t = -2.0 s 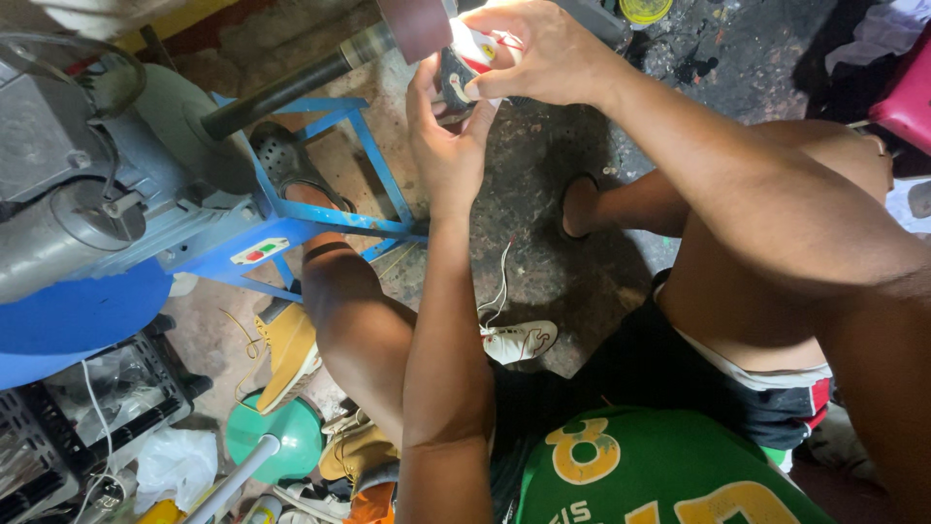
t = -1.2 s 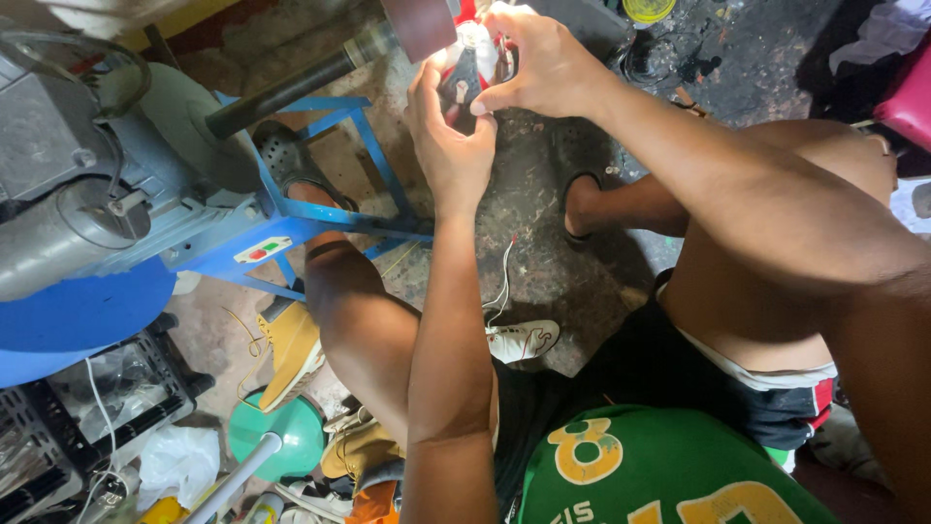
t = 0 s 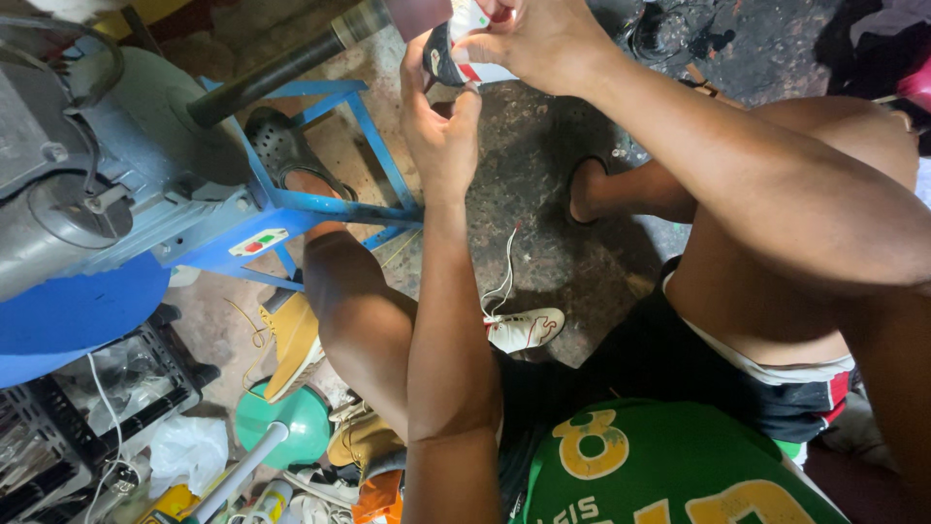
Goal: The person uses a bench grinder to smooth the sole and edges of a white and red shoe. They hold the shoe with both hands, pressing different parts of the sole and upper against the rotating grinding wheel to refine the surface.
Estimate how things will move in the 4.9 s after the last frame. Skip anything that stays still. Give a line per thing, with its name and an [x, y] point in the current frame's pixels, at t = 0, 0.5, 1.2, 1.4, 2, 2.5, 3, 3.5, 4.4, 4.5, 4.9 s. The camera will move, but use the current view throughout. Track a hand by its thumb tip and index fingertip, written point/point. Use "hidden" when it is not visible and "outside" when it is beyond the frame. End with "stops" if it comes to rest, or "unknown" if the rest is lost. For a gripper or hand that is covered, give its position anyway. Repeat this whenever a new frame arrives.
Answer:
white and red sneaker: [464, 47] [466, 46] [466, 47] [466, 45] [472, 41] [476, 46] [478, 48] [486, 49] [500, 38] [501, 36] [512, 27]
left hand: [472, 83]/[438, 35] [472, 87]/[441, 34] [471, 88]/[440, 35] [469, 89]/[438, 35] [489, 94]/[440, 31] [501, 94]/[452, 37] [502, 96]/[454, 40] [505, 98]/[461, 44] [458, 87]/[437, 39] [456, 83]/[439, 41] [459, 76]/[446, 45]
right hand: [459, 54]/[491, 28] [460, 56]/[496, 25] [460, 58]/[501, 28] [458, 55]/[503, 26] [488, 61]/[471, 26] [488, 23]/[479, 34] [495, 40]/[477, 29] [500, 31]/[487, 30] [481, 62]/[488, 61] [481, 63]/[488, 64] [476, 46]/[475, 55]

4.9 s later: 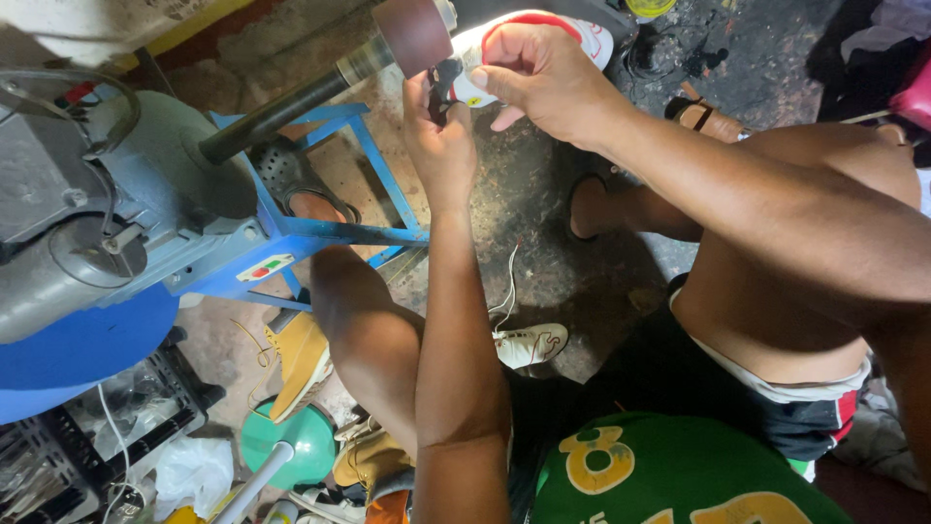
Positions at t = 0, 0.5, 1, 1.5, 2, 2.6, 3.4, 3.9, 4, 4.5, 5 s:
white and red sneaker: [509, 55] [502, 52] [499, 58] [494, 63] [498, 90] [521, 138] [539, 166] [541, 177] [541, 178] [521, 182] [515, 175]
left hand: [458, 101]/[445, 73] [457, 91]/[443, 69] [456, 88]/[440, 68] [456, 91]/[440, 70] [504, 129]/[468, 86] [486, 177]/[483, 158] [527, 195]/[507, 143] [519, 185]/[509, 147] [518, 182]/[510, 146] [497, 170]/[492, 145] [495, 171]/[483, 139]
right hand: [475, 75]/[474, 84] [468, 63]/[464, 70] [467, 66]/[459, 69] [466, 67]/[460, 66] [536, 51]/[509, 47] [526, 105]/[514, 115] [518, 89]/[509, 101] [518, 86]/[556, 93] [513, 82]/[546, 89] [493, 67]/[486, 91] [488, 61]/[482, 93]

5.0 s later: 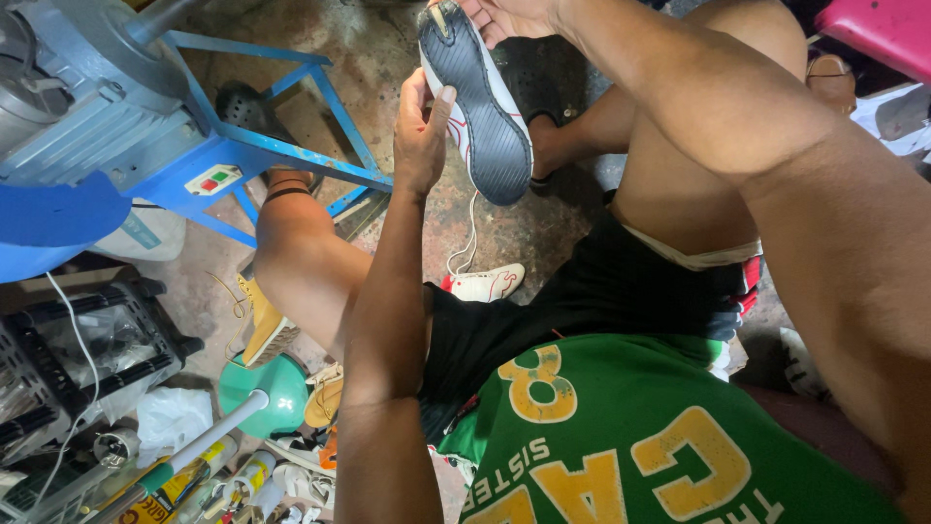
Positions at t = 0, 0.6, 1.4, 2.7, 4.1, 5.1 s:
white and red sneaker: [474, 106] [471, 113] [459, 117] [384, 73] [366, 74] [369, 73]
left hand: [449, 93]/[439, 65] [447, 88]/[435, 71] [414, 66]/[413, 79] [322, 10]/outside outside [317, 3]/outside
right hand: outside/[441, 24] outside/[443, 34] [439, 41]/[448, 65] [373, 15]/[377, 45] outside/[379, 45] outside/[372, 41]

